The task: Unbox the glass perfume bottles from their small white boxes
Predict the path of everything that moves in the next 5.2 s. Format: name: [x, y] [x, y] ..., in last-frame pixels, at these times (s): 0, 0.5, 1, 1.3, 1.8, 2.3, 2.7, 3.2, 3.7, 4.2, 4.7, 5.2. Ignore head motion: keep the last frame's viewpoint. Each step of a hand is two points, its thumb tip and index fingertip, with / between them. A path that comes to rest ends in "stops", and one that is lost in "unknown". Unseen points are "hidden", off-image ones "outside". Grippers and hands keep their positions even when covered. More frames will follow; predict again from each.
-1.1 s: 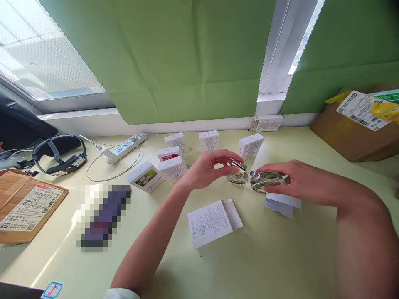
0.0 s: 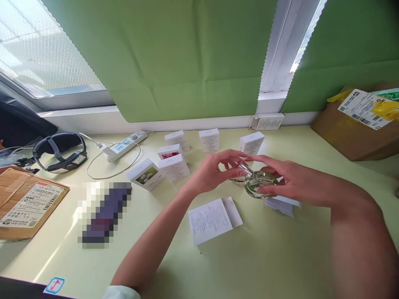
round glass perfume bottle with silver top: [261, 184] [259, 178] [258, 175] [257, 174] [256, 173] [255, 173] [248, 168] [220, 159] [218, 160] stops
silver perfume cap: [245, 169] [248, 157] [253, 152] [252, 152] [252, 151] [251, 152] [245, 150] [220, 150] [216, 151] stops
plain white cardboard insert: [283, 204] [283, 204] [283, 204] [283, 204] [283, 204] [283, 204] [283, 204] [283, 204] [282, 197] hidden hidden [300, 195]
white perfume box with daisy picture: [213, 220] [213, 220] [213, 220] [213, 220] [213, 220] [213, 220] [213, 220] [213, 220] [213, 220] [213, 220] [213, 220] [225, 221]
left hand: [247, 174]/[249, 160] [252, 178]/[246, 140] [251, 179]/[251, 142] [250, 179]/[252, 142] [250, 179]/[251, 143] [248, 179]/[252, 146] [240, 170]/[243, 142] [215, 161]/[222, 141] [215, 164]/[219, 143] [266, 201]/[258, 173] [254, 183]/[251, 162] [227, 235]/[232, 194]
right hand: [257, 189]/[246, 158] [259, 180]/[250, 140] [262, 180]/[255, 136] [261, 179]/[254, 135] [261, 183]/[250, 140] [260, 185]/[252, 145] [260, 181]/[253, 138] [292, 172]/[290, 165] [285, 179]/[277, 167] [291, 181]/[277, 151] [280, 182]/[266, 148] [288, 179]/[279, 153]

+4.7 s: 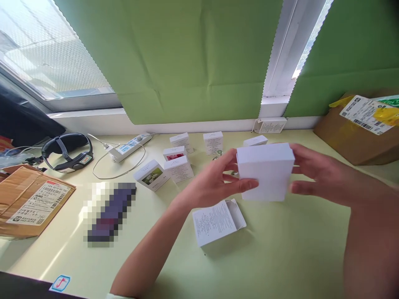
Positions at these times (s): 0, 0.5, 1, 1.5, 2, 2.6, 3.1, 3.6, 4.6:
plain white cardboard insert: [265, 172] [296, 186] [351, 174] [286, 189] [288, 217] [257, 213] [250, 193] [262, 186] [300, 170]
white perfume box with daisy picture: [216, 223] [229, 222] [218, 211] [225, 214] [229, 210] [229, 212] [228, 209] [217, 220] [218, 222]
left hand: [259, 183]/[256, 163] [231, 236]/[235, 195] [204, 194]/[223, 178] [223, 202]/[226, 190] [229, 211]/[226, 195] [231, 210]/[230, 191] [223, 207]/[224, 205] [206, 200]/[209, 198] [223, 219]/[221, 184]
right hand: [284, 183]/[269, 150] [291, 182]/[282, 156] [325, 157]/[315, 127] [286, 179]/[274, 154] [290, 183]/[288, 135] [267, 187]/[262, 139] [261, 175]/[261, 137] [269, 166]/[269, 132] [251, 184]/[246, 164]

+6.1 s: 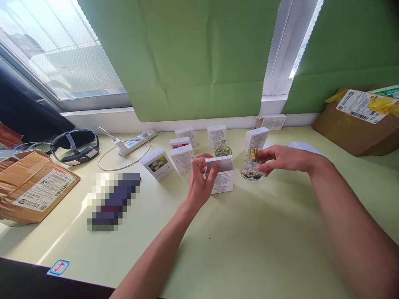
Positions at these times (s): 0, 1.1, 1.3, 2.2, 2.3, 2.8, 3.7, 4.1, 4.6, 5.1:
round glass perfume bottle with silver top: [223, 151] [223, 151] [223, 151] [230, 153] [232, 149] [217, 161] [221, 164] [214, 167] [214, 170] [219, 172]
silver perfume cap: [223, 143] [223, 143] [223, 143] [229, 144] [237, 137] [226, 140] [221, 155] [220, 158] [225, 163] [229, 168]
glass perfume bottle with gold cap: [252, 169] [260, 160] [264, 151] stops
white perfume box with daisy picture: [220, 175] [194, 190] [209, 171] [220, 170] [219, 170] [225, 178] [227, 180] [227, 181] [226, 182] [226, 176]
left hand: [215, 167]/[207, 168] [193, 157]/[198, 162] [200, 163]/[201, 154] [212, 166]/[212, 153] [212, 165]/[211, 153] [218, 168]/[215, 153] [222, 171]/[218, 157] [224, 172]/[222, 159] [224, 171]/[222, 160] [214, 167]/[221, 161]
right hand: [258, 169]/[246, 164] [265, 160]/[265, 151] [249, 143]/[249, 128] [232, 156]/[228, 149] [239, 147]/[237, 141] [230, 156]/[220, 145] [230, 165]/[225, 162] [224, 165]/[219, 155] [228, 163]/[222, 163] [235, 156]/[232, 153]

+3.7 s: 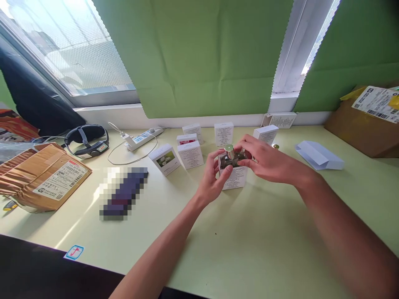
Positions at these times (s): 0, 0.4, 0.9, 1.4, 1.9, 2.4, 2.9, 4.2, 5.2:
round glass perfume bottle with silver top: [232, 159] [225, 162] [224, 165] [230, 167] [231, 168] hidden hidden hidden hidden
silver perfume cap: [229, 151] [229, 154] [233, 160] [237, 165] [237, 166] hidden hidden hidden hidden
left hand: [229, 168]/[225, 153] [231, 169]/[229, 156] [232, 168]/[229, 157] [222, 164]/[228, 157] [226, 167]/[230, 166] [227, 166]/[222, 161] [227, 169]/[234, 168] [227, 168]/[234, 167] [229, 172]/[234, 171]
right hand: [237, 162]/[233, 158] [232, 162]/[227, 151] [236, 160]/[229, 160] [243, 153]/[240, 150] [240, 168]/[248, 169] [237, 165]/[230, 160] [238, 170]/[232, 165] [236, 164]/[231, 164] [238, 168]/[231, 164]

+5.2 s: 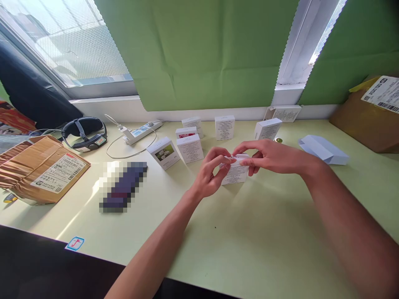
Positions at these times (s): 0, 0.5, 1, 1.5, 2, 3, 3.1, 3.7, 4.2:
left hand: [230, 166]/[235, 166] [231, 167]/[237, 165] [234, 179]/[243, 167] [236, 184]/[246, 171] [237, 183]/[248, 172] [235, 168]/[243, 160] [235, 168]/[243, 159] [238, 176]/[246, 166] [236, 172]/[245, 167]
right hand: [240, 163]/[232, 158] [243, 161]/[233, 157] [245, 170]/[235, 164] [250, 175]/[236, 167] [248, 173]/[236, 165] [243, 167]/[234, 161] [243, 166]/[234, 161] [245, 174]/[237, 170] [250, 169]/[241, 167]

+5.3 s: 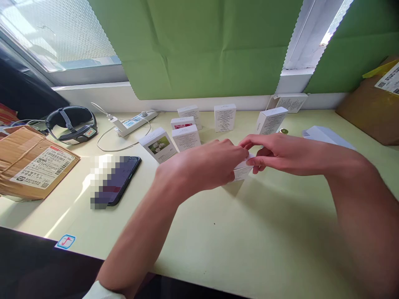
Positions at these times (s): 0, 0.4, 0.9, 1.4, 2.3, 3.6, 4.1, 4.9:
white perfume box with daisy picture: [241, 170] [237, 172] [236, 171] [236, 171] [236, 170] [235, 169] [231, 136] [221, 133]
cream perfume box with printed text: [288, 103] [288, 103] [288, 103] [288, 103] [288, 103] [288, 103] [288, 103] [314, 81]
left hand: [231, 173]/[239, 170] [234, 171]/[242, 171] [229, 170]/[243, 166] [226, 169]/[244, 165] [229, 173]/[245, 160] [243, 169]/[241, 153] [228, 134]/[230, 123] [216, 129]/[220, 119]

